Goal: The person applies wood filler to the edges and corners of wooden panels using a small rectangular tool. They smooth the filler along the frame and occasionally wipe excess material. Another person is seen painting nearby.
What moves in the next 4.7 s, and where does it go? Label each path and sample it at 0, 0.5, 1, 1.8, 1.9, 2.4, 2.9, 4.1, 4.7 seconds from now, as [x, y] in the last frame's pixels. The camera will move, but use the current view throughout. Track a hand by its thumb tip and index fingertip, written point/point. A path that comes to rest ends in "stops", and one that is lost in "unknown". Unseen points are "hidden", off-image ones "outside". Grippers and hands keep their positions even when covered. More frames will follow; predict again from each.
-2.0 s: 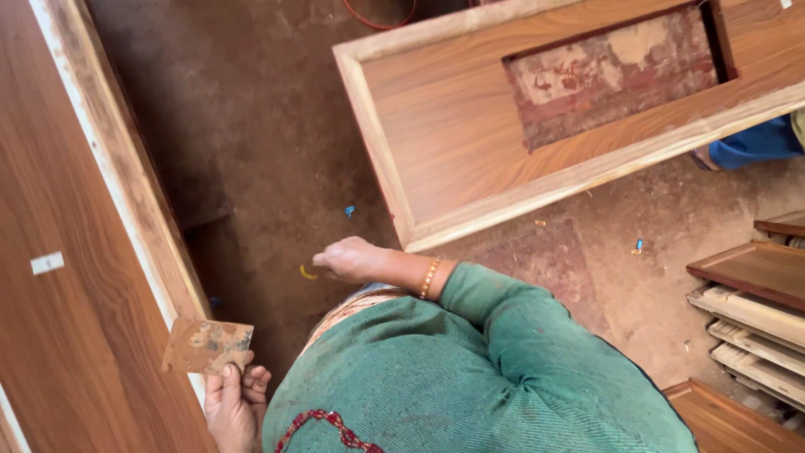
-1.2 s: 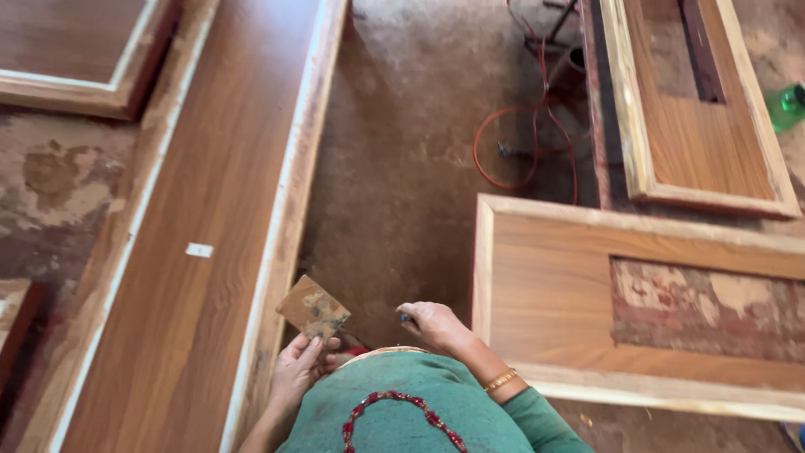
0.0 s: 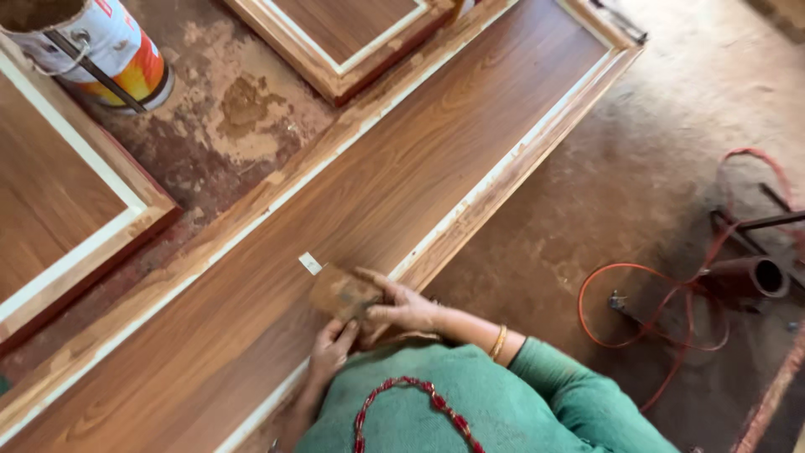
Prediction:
small rectangular putty scraper: [345, 294] [415, 242] [493, 184] [558, 191] [557, 192] [596, 195] [623, 148] [602, 79] [614, 86]
left hand: [354, 320]/[362, 317] [430, 271]/[439, 275] [439, 246]/[449, 245] [436, 235]/[445, 240] [445, 239]/[448, 236] [475, 223]/[479, 226] [418, 186]/[413, 180] [509, 185]/[494, 177] [513, 194]/[498, 186]
right hand: [371, 313]/[359, 271] [441, 244]/[418, 234] [511, 183]/[492, 176] [570, 190]/[556, 181] [570, 191]/[556, 184] [609, 196]/[596, 186] [632, 147]/[621, 137] [611, 78]/[595, 70] [623, 85]/[607, 76]

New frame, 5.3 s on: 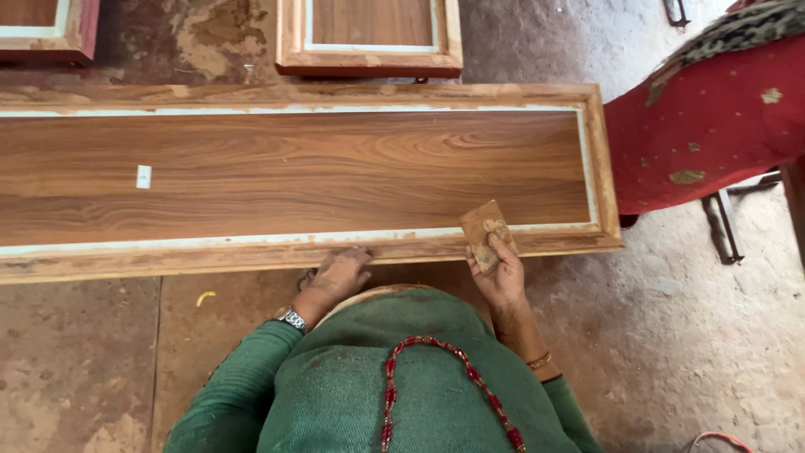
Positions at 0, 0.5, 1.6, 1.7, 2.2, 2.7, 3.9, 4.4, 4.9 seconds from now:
small rectangular putty scraper: [488, 233] [426, 203] [465, 229] [482, 233] [499, 263] [569, 293] [549, 296] [546, 288] [543, 298]
left hand: [368, 275]/[368, 256] [287, 213]/[288, 197] [341, 237]/[329, 197] [342, 233]/[328, 197] [341, 233]/[319, 195] [336, 235]/[315, 195] [340, 245]/[316, 195] [388, 263]/[395, 236] [435, 286]/[437, 262]
right hand: [495, 237]/[492, 225] [430, 207]/[431, 197] [472, 231]/[472, 217] [489, 239]/[489, 225] [508, 263]/[507, 250] [580, 296]/[575, 284] [559, 298]/[554, 291] stops

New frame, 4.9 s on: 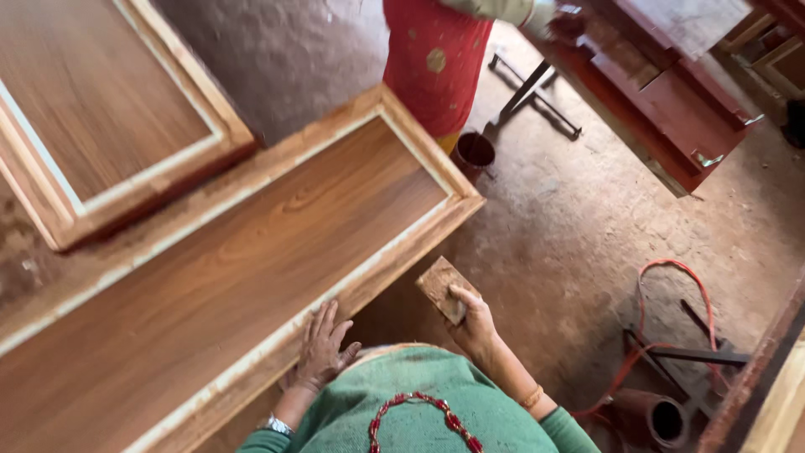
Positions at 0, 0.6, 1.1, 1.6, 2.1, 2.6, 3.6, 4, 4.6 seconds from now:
left hand: [360, 341]/[349, 318] [356, 321]/[340, 316] [346, 328]/[326, 323] [316, 343]/[295, 343] [263, 379]/[248, 384] [324, 342]/[305, 341] [313, 338]/[312, 333] [334, 327]/[333, 323] [339, 312]/[339, 305]
right hand: [454, 285]/[449, 277] [447, 289]/[441, 281] [447, 286]/[440, 279] [438, 276]/[428, 264] [446, 277]/[436, 270] [443, 278]/[432, 270] [447, 280]/[440, 273] [447, 278]/[439, 271] [450, 273]/[443, 267]

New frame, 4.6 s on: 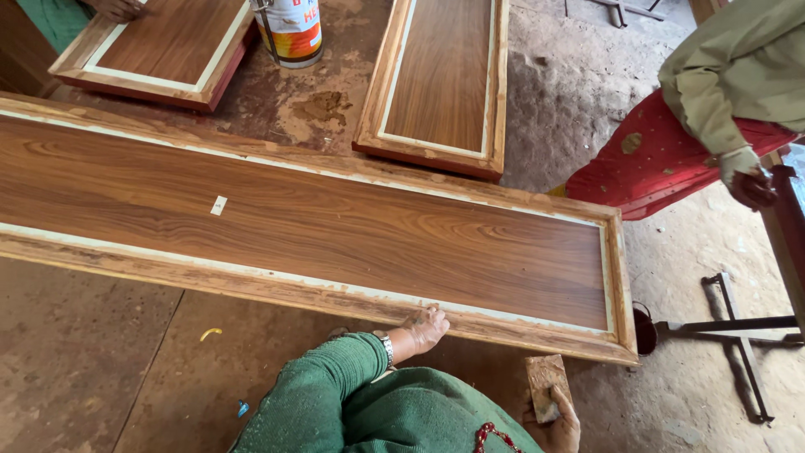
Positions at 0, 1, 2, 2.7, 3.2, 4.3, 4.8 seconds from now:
small rectangular putty scraper: [548, 386] [543, 385] [546, 391] [540, 385] [563, 381] [733, 442] [763, 436]
left hand: [439, 329]/[442, 326] [443, 329]/[455, 319] [442, 332]/[443, 330] [426, 334]/[440, 330] [430, 336]/[438, 332] [508, 318]/[511, 270] [514, 319]/[518, 269]
right hand: [556, 387]/[551, 377] [553, 388]/[547, 377] [556, 396]/[550, 384] [549, 388]/[546, 376] [573, 385]/[570, 376] [743, 447]/[735, 436] [771, 440]/[763, 428]

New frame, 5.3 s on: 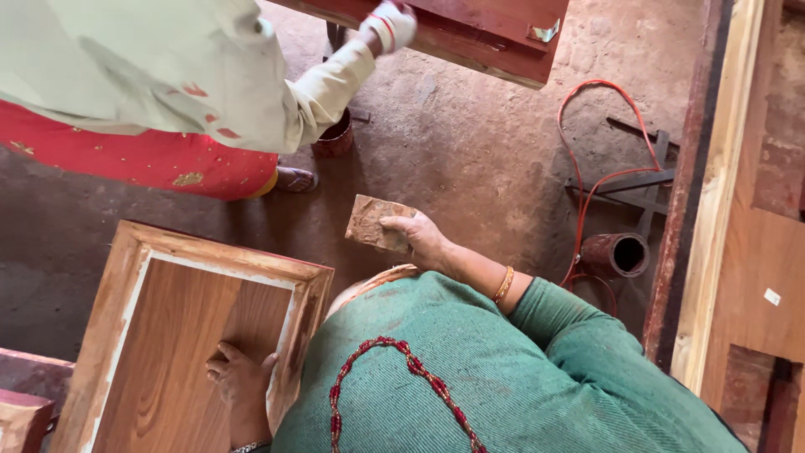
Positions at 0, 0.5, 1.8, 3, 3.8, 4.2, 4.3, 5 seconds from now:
small rectangular putty scraper: [381, 224] [381, 229] [344, 238] [375, 126] [446, 57] [423, 70] [409, 91] [324, 170]
left hand: [277, 355]/[214, 343] [279, 352]/[217, 340] [285, 352]/[225, 343] [274, 368]/[200, 356] [279, 361]/[199, 347] [276, 364]/[201, 348] [277, 365]/[202, 350] [282, 359]/[211, 348]
right hand: [383, 221]/[375, 214] [383, 226]/[377, 217] [346, 235]/[337, 230] [384, 119]/[378, 114] [450, 54]/[473, 42] [428, 69]/[418, 59] [413, 87]/[402, 79] [337, 174]/[312, 175]

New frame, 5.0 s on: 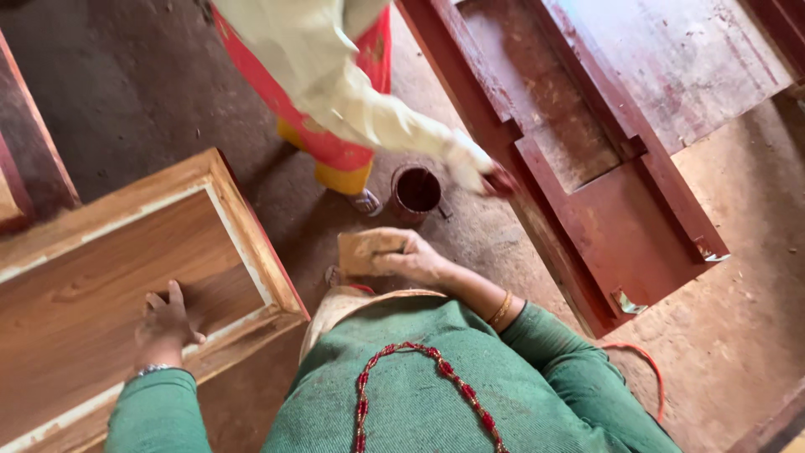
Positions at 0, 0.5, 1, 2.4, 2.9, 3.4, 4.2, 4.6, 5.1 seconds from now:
small rectangular putty scraper: [370, 254] [361, 264] hidden [454, 278] [416, 274] [422, 274] [401, 216] [344, 175] [288, 150]
left hand: [204, 340]/[168, 281] [205, 337]/[169, 277] [200, 337]/[168, 273] [199, 340]/[163, 271] [199, 339]/[163, 271] [200, 337]/[164, 269] [192, 336]/[162, 282] [200, 307]/[171, 298] [205, 277]/[174, 290]
right hand: [375, 266]/[359, 249] [371, 276]/[352, 256] [414, 272]/[405, 255] [458, 280]/[465, 254] [421, 280]/[420, 258] [427, 280]/[424, 259] [404, 218]/[400, 201] [350, 174]/[343, 165] [291, 139]/[282, 142]

